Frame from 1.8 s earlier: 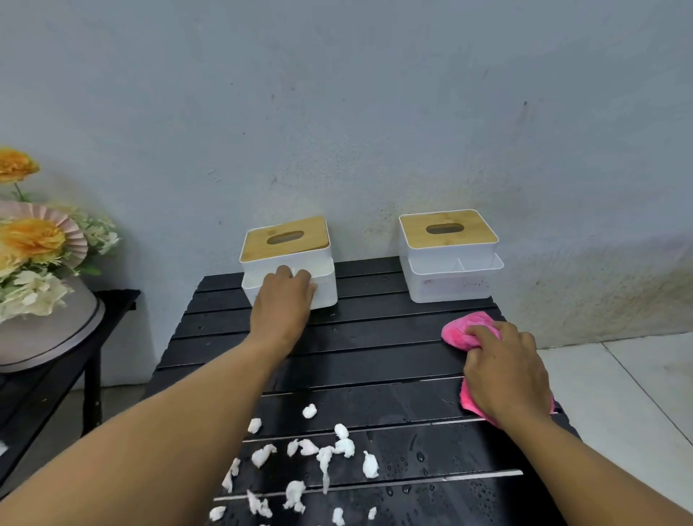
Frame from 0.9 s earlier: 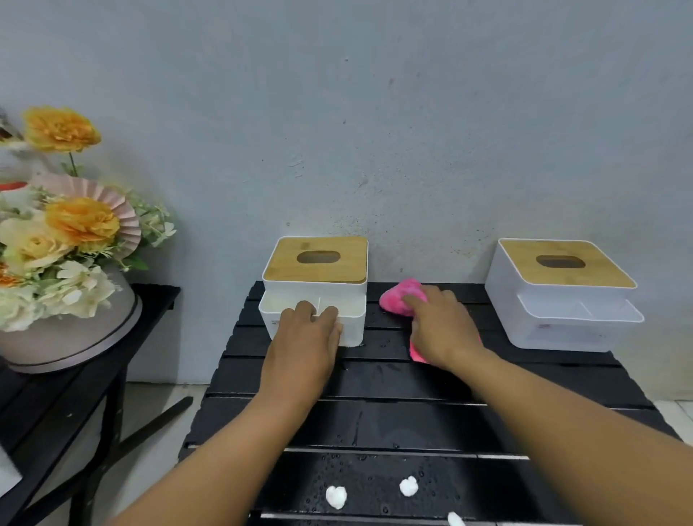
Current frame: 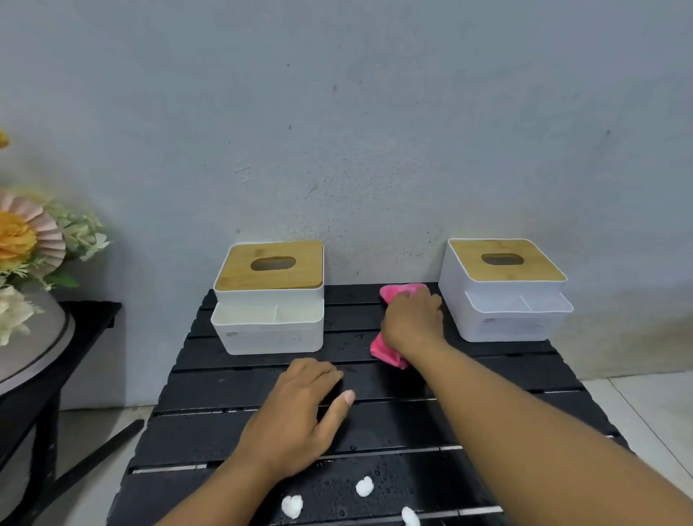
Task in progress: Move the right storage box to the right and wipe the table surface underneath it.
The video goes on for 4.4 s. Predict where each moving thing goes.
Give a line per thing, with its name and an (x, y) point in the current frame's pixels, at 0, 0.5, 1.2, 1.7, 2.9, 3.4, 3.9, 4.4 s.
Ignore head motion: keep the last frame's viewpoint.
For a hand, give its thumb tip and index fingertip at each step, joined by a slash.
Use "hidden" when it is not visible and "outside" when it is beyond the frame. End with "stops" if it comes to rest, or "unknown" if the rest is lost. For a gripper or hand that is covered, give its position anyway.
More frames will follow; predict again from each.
pink cloth: (398, 322) (408, 365) (383, 335) (373, 321) (385, 363) (371, 332) (386, 319) (385, 347)
left hand: (351, 391)/(347, 378) (354, 395)/(348, 374) (347, 394)/(347, 362) stops
right hand: (398, 319)/(410, 300) (410, 353)/(405, 339) (370, 328)/(352, 311) (361, 315)/(340, 303) (393, 356)/(369, 352) (350, 311)/(394, 303) (360, 310)/(368, 298) (374, 331)/(364, 327)

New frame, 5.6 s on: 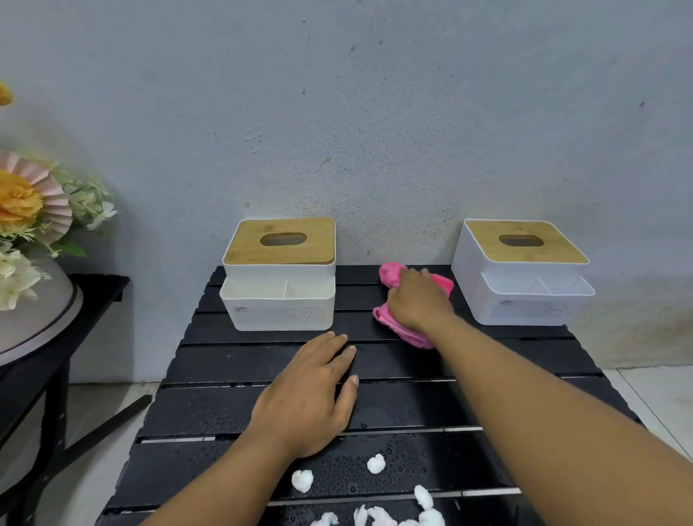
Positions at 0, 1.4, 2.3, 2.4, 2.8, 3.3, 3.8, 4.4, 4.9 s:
white storage box with wooden lid: (280, 272) (280, 272) (280, 272) (280, 272) (280, 272) (280, 272) (284, 269) (361, 268) (421, 269)
pink cloth: (410, 304) (392, 299) (396, 347) (395, 344) (387, 298) (418, 368) (459, 389) (537, 401) (540, 398)
left hand: (356, 372)/(358, 336) (356, 374)/(356, 340) (358, 376)/(357, 344) (356, 375)/(356, 343) (356, 375)/(355, 342) (344, 374)/(341, 346) (280, 308)/(273, 306) (364, 307)/(355, 311) (428, 302)/(422, 304)
right hand: (400, 292)/(403, 280) (381, 285)/(375, 270) (385, 341)/(358, 321) (383, 334)/(359, 312) (378, 283)/(360, 279) (406, 359)/(379, 331) (448, 366)/(428, 335) (527, 379)/(504, 346) (530, 381)/(512, 342)

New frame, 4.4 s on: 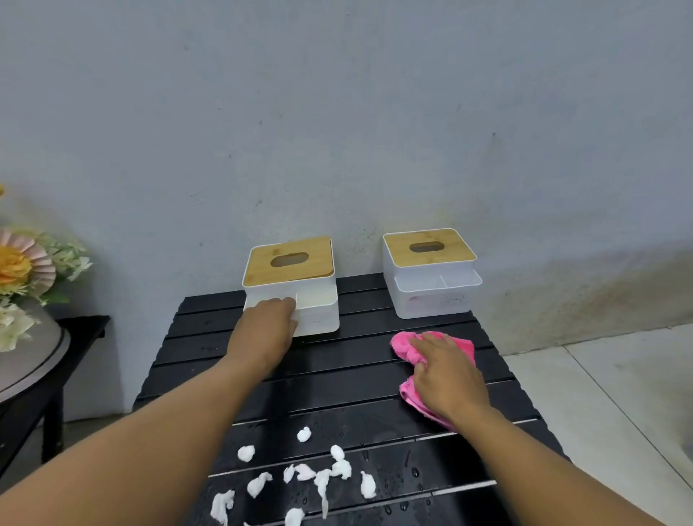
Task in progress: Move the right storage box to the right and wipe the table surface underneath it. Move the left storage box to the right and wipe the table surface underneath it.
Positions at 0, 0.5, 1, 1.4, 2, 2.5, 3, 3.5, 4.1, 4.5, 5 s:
white storage box with wooden lid: (290, 285) (344, 280) (349, 277) stops
pink cloth: (432, 372) (434, 369) (434, 369) (434, 368) (263, 355) (269, 317) (243, 309) (197, 322) (238, 312) (204, 320) (264, 327)
left hand: (294, 315)/(286, 319) (348, 305)/(344, 308) (353, 302)/(350, 301) (287, 328)/(279, 308) (207, 368)/(197, 350) (202, 368)/(194, 348) (200, 367)/(186, 346) (199, 368)/(186, 347) (196, 371)/(192, 359) (196, 368)/(189, 349) (190, 369)/(190, 350)
right hand: (422, 356)/(409, 333) (424, 357)/(415, 328) (424, 359)/(415, 330) (426, 359)/(413, 331) (260, 343)/(247, 320) (265, 322)/(256, 318) (233, 308)/(227, 305) (199, 320)/(180, 322) (232, 313)/(223, 312) (203, 319)/(188, 322) (249, 339)/(252, 327)

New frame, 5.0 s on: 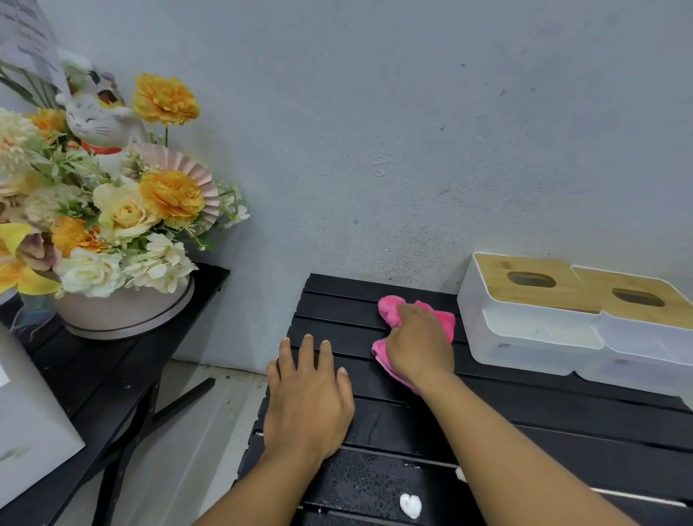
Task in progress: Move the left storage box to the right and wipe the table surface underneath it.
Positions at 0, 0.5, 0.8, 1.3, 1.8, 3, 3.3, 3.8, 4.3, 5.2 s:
pink cloth: (413, 338) (416, 314) (417, 341) (408, 342) (389, 348) (373, 316) (324, 306) (397, 317) (394, 330) (421, 360)
left hand: (340, 369)/(325, 339) (340, 369)/(325, 338) (340, 369)/(324, 340) (341, 369)/(324, 342) (339, 368)/(325, 338) (339, 368)/(323, 341) (338, 369)/(324, 344) (339, 369)/(323, 338) (339, 369)/(317, 344) (336, 370)/(320, 355)
right hand: (391, 346)/(398, 334) (409, 306)/(393, 307) (393, 346)/(403, 338) (411, 337)/(395, 335) (381, 335)/(361, 322) (358, 305)/(358, 298) (310, 297)/(304, 293) (380, 320)/(381, 313) (368, 353)/(378, 325) (420, 362)/(401, 356)

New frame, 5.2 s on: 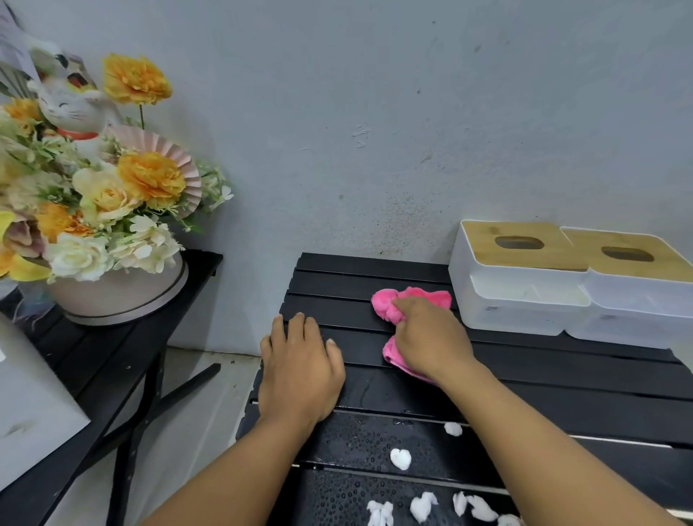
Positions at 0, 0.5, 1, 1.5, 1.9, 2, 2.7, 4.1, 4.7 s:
pink cloth: (412, 328) (381, 306) (372, 285) (340, 284) (404, 300) (408, 307) (411, 315) (373, 317) (329, 290)
left hand: (328, 341)/(313, 329) (324, 343)/(315, 350) (324, 343)/(311, 329) (324, 343)/(310, 328) (321, 344)/(311, 334) (320, 344)/(311, 338) (304, 344)/(289, 329) (305, 348)/(284, 323) (305, 349)/(286, 323)
right hand: (411, 329)/(392, 325) (380, 309)/(362, 308) (366, 289)/(357, 277) (336, 281)/(319, 272) (392, 315)/(388, 299) (401, 316)/(394, 306) (409, 318)/(393, 315) (374, 319)/(346, 313) (328, 304)/(313, 297)

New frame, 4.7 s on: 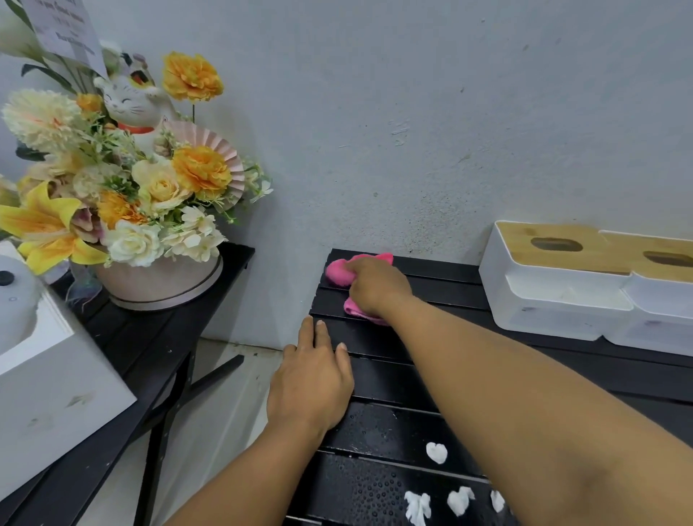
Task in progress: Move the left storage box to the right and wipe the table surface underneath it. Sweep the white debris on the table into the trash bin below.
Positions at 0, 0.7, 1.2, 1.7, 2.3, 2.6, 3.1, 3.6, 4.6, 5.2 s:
pink cloth: (361, 285) (429, 336) (434, 339) (456, 367) (582, 443) (599, 491) (656, 489) (633, 511) outside outside
bunch of white paper scraps: (455, 493) (455, 493) (455, 493) (455, 493) (455, 493) (455, 493) (455, 493) (455, 493) outside outside
left hand: (340, 341)/(319, 316) (341, 341)/(321, 322) (339, 342)/(321, 329) (338, 342)/(321, 330) (421, 408)/(422, 377) (436, 452)/(434, 437) (445, 439)/(441, 411) (453, 447)/(445, 429) outside/(446, 524) outside/(451, 507)
right hand: (359, 300)/(345, 291) (423, 334)/(398, 330) (431, 338)/(406, 340) (438, 354)/(407, 347) (544, 410)/(523, 420) (577, 470)/(545, 471) (648, 440)/(602, 431) (622, 490)/(583, 449) outside outside

